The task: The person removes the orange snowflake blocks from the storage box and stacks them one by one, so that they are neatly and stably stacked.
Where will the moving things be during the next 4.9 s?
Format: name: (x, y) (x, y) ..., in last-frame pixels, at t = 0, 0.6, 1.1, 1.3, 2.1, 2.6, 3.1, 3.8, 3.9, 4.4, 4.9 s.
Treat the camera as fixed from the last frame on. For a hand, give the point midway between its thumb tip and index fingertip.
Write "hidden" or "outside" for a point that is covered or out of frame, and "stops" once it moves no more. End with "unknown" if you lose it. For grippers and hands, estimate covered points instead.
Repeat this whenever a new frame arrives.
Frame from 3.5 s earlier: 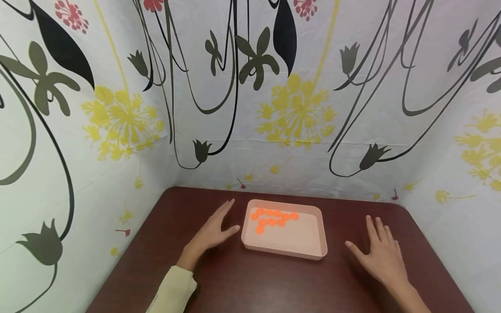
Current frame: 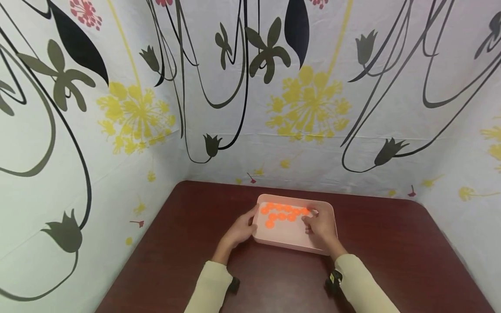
orange snowflake block: (305, 211) (305, 212) (305, 211) (304, 210) (305, 208) (318, 206) (345, 212) (359, 222) stops
right hand: (309, 212) (309, 212) (309, 213) (310, 214) (309, 209) (323, 208) (349, 213) (365, 224) stops

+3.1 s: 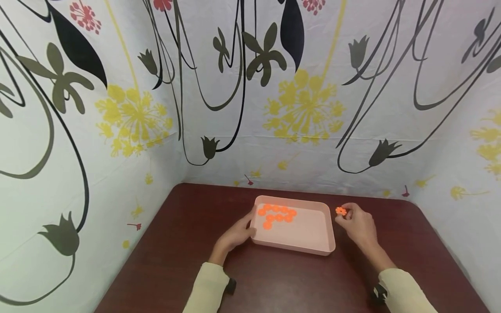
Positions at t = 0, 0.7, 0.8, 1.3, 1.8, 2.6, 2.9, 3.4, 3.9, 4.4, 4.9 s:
orange snowflake block: (341, 211) (355, 222) stops
right hand: (345, 213) (361, 224) (360, 224) (360, 224) (358, 221) (309, 209) (301, 211) (299, 212) (299, 213) stops

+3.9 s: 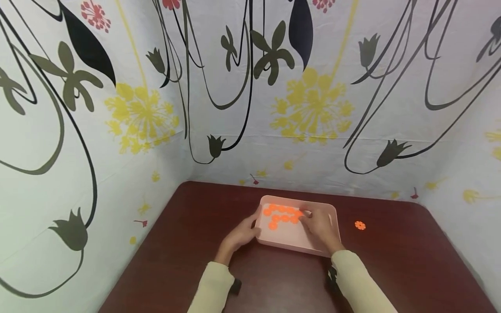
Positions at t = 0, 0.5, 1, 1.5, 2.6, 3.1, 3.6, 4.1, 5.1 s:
orange snowflake block: (299, 213) (297, 211) (297, 211) (298, 211) (300, 211) (312, 208) (337, 209) (357, 217) (361, 223)
right hand: (304, 213) (303, 213) (303, 217) (301, 215) (304, 215) (316, 209) (342, 211) (363, 221) (367, 227)

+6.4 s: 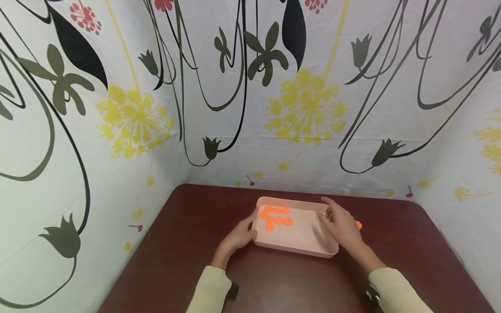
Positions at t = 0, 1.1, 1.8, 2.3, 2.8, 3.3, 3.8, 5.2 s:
orange snowflake block: (288, 222) (288, 222) (289, 220) (288, 220) (288, 220) (289, 219) (294, 215) (356, 219)
right hand: (324, 206) (294, 217) (293, 222) (291, 221) (291, 221) (292, 220) (297, 218) (361, 220)

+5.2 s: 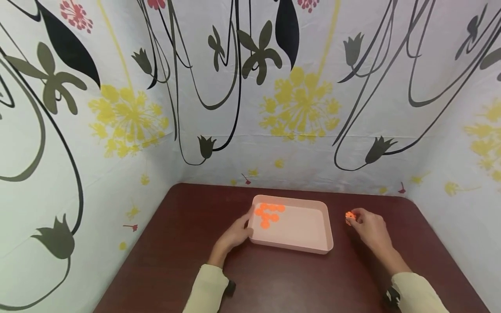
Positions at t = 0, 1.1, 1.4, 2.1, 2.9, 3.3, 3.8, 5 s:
right hand: (355, 217) (355, 221) (353, 218) (317, 209) (285, 220) stops

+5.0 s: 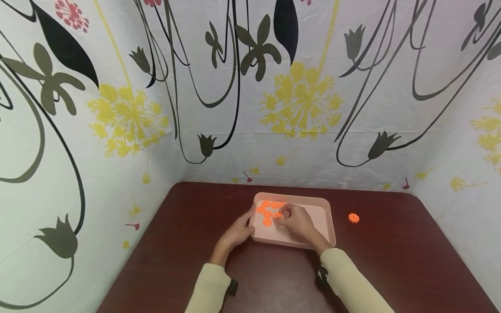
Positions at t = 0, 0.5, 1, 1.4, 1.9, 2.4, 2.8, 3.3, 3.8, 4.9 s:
orange snowflake block: (278, 216) (286, 210) (313, 205) (338, 204) (353, 214) (353, 216) (354, 216) (354, 216) hidden (353, 217)
right hand: (283, 218) (291, 213) (318, 207) (344, 207) (359, 215) (360, 218) (360, 218) (359, 214) (335, 206) (274, 222)

